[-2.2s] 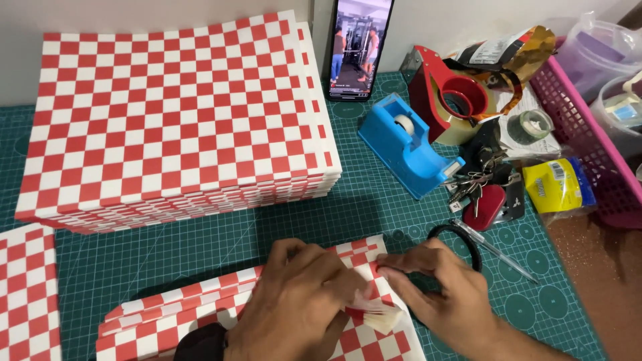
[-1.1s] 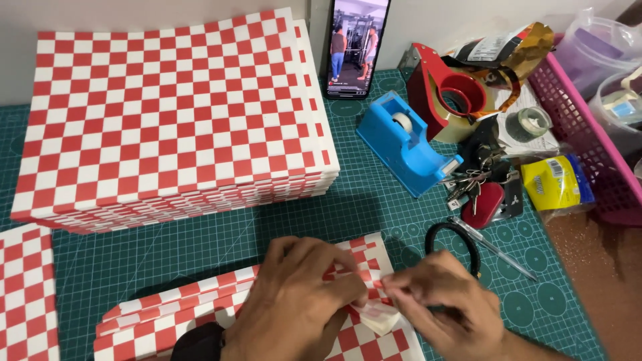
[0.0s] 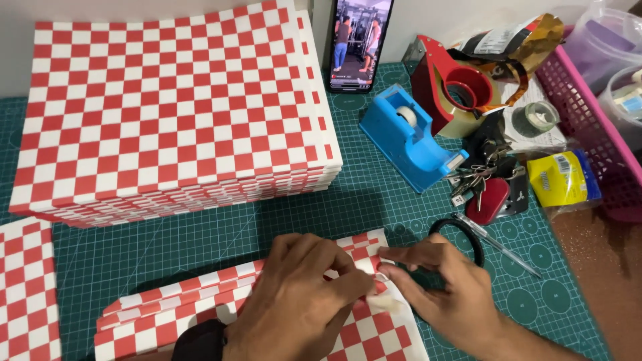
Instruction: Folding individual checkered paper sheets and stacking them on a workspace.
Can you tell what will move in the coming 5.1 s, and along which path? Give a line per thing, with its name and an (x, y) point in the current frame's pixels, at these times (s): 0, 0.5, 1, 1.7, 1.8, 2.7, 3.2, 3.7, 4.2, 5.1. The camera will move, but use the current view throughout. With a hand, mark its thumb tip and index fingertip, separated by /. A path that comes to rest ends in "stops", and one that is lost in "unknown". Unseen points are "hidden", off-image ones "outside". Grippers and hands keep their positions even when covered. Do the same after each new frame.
left hand: (350, 290)/(367, 288) (344, 289)/(352, 291) (350, 290)/(354, 294) (348, 290)/(353, 293) (347, 292)/(352, 294) (350, 291)/(353, 295) stops
right hand: (383, 277)/(404, 260) (386, 280)/(407, 266) (385, 298)/(414, 297) (393, 295)/(425, 285) (394, 294)/(428, 284) (408, 279)/(439, 280) (387, 283)/(402, 268) (386, 285)/(398, 268) (396, 294)/(412, 287) (399, 304)/(421, 283)

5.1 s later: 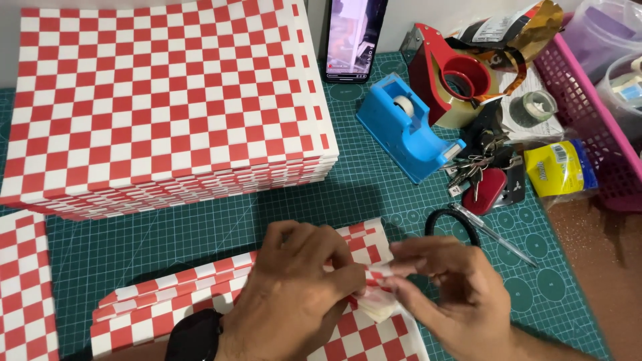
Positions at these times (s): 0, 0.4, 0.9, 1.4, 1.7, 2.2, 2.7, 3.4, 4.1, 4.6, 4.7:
red-and-white checkered paper sheet: (23, 288) (23, 288) (23, 288) (23, 288) (23, 288) (23, 288) (65, 275) outside (248, 329) (279, 306) (281, 302)
bundle of red-and-white checkered paper sheets: (259, 318) (262, 317) (262, 335) (294, 349) (282, 350) outside (308, 312) outside outside outside outside
left hand: (352, 275)/(352, 287) (345, 297)/(363, 285) (372, 319)/(362, 325) outside unknown
right hand: (395, 291)/(417, 270) (399, 310)/(430, 292) (389, 357)/(364, 313) (384, 324)/(358, 310) (387, 310)/(365, 291) (355, 339)/(348, 306) (388, 284)/(392, 259) (388, 318)/(375, 300) (381, 330)/(354, 298) (387, 318)/(349, 285) (398, 294)/(354, 273)

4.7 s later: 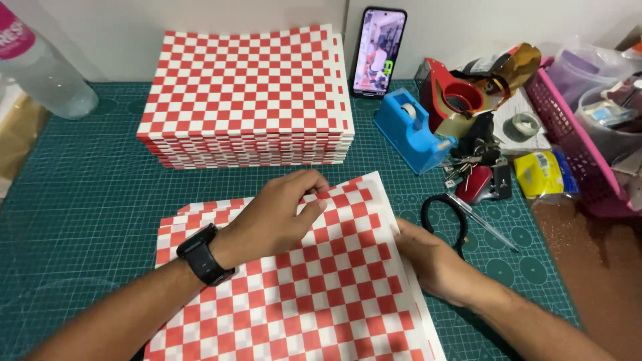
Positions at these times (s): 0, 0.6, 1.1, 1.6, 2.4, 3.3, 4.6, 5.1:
red-and-white checkered paper sheet: (296, 281) (299, 282) (297, 279) (289, 270) (286, 230) (335, 209) (174, 174) (194, 179)
bundle of red-and-white checkered paper sheets: (299, 283) (298, 281) (296, 278) (289, 270) (283, 231) (313, 226) (165, 119) (193, 158)
left hand: (325, 201)/(324, 202) (325, 199)/(329, 194) (259, 201)/(257, 169) (131, 245)/(115, 198) (169, 278)/(152, 240) (158, 273)/(144, 220) outside/(67, 16) unknown
right hand: (389, 231)/(359, 224) (373, 251)/(361, 229) (377, 252)/(354, 234) (391, 249)/(375, 234) (438, 236)/(424, 213) (437, 239)/(456, 197) (316, 229)/(307, 183) outside/(336, 181)

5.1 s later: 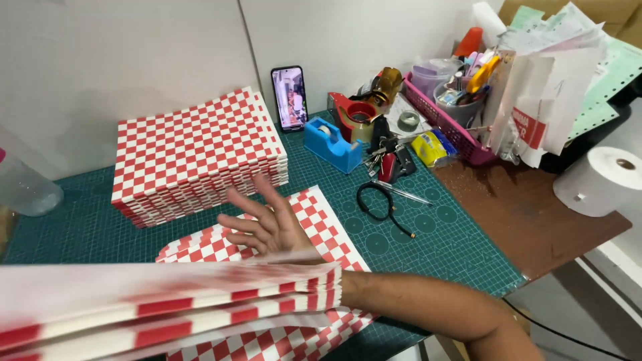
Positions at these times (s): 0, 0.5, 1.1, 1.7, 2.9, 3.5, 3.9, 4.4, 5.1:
red-and-white checkered paper sheet: (166, 201) (177, 204) (254, 208) (265, 207) (205, 115) (205, 135) (204, 146) stops
bundle of red-and-white checkered paper sheets: (164, 183) (177, 204) (254, 208) (265, 207) (205, 115) (205, 135) (204, 146) stops
right hand: (267, 285)/(258, 181) (310, 189)/(309, 169) (326, 203)/(330, 174) (329, 208)/(336, 176) (243, 68)/(253, 52) (242, 115)/(248, 111) (238, 120)/(250, 116) stops

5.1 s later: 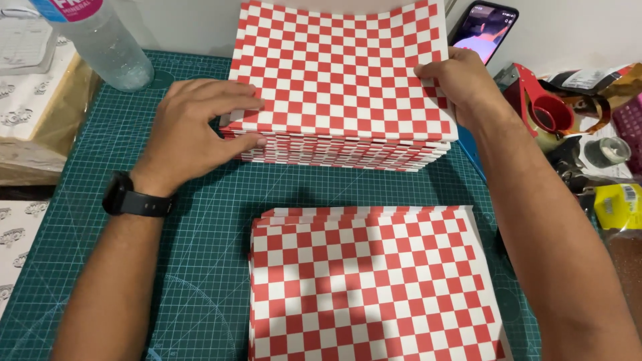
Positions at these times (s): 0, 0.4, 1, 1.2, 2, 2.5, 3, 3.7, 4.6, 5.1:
left hand: (260, 138)/(260, 107) (266, 137)/(262, 116) (265, 135)/(261, 117) (263, 135)/(259, 117) (258, 134)/(245, 80) (252, 135)/(237, 74) stops
right hand: (416, 63)/(426, 63) (420, 64)/(426, 64) (459, 51)/(473, 32) (412, 139)/(425, 117) (409, 142)/(418, 133) (474, 104)/(463, 84) (461, 119)/(455, 95) (461, 118)/(452, 96) (450, 116)/(443, 124) (443, 125)/(444, 125)

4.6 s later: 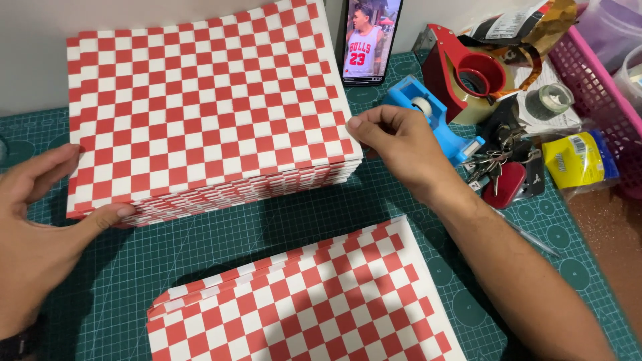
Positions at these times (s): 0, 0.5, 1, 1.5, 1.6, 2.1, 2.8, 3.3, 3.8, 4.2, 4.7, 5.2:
left hand: (120, 208)/(68, 147) (121, 212)/(69, 148) (122, 211)/(79, 161) (118, 208)/(79, 158) (119, 208)/(80, 160) (118, 209)/(70, 152) (123, 208)/(84, 154) (123, 208)/(87, 153) (124, 207)/(90, 156) (124, 207)/(90, 156) (124, 205)/(85, 156) (125, 203)/(89, 165)
right hand: (352, 122)/(350, 130) (346, 135)/(350, 133) (348, 137)/(353, 141) (347, 136)/(353, 142) (346, 136)/(354, 143) (345, 136)/(353, 146) (349, 136)/(358, 145) (348, 135)/(357, 143) (358, 123)/(357, 141) (330, 171)/(330, 141) (324, 164)/(330, 156) (324, 167)/(328, 156)

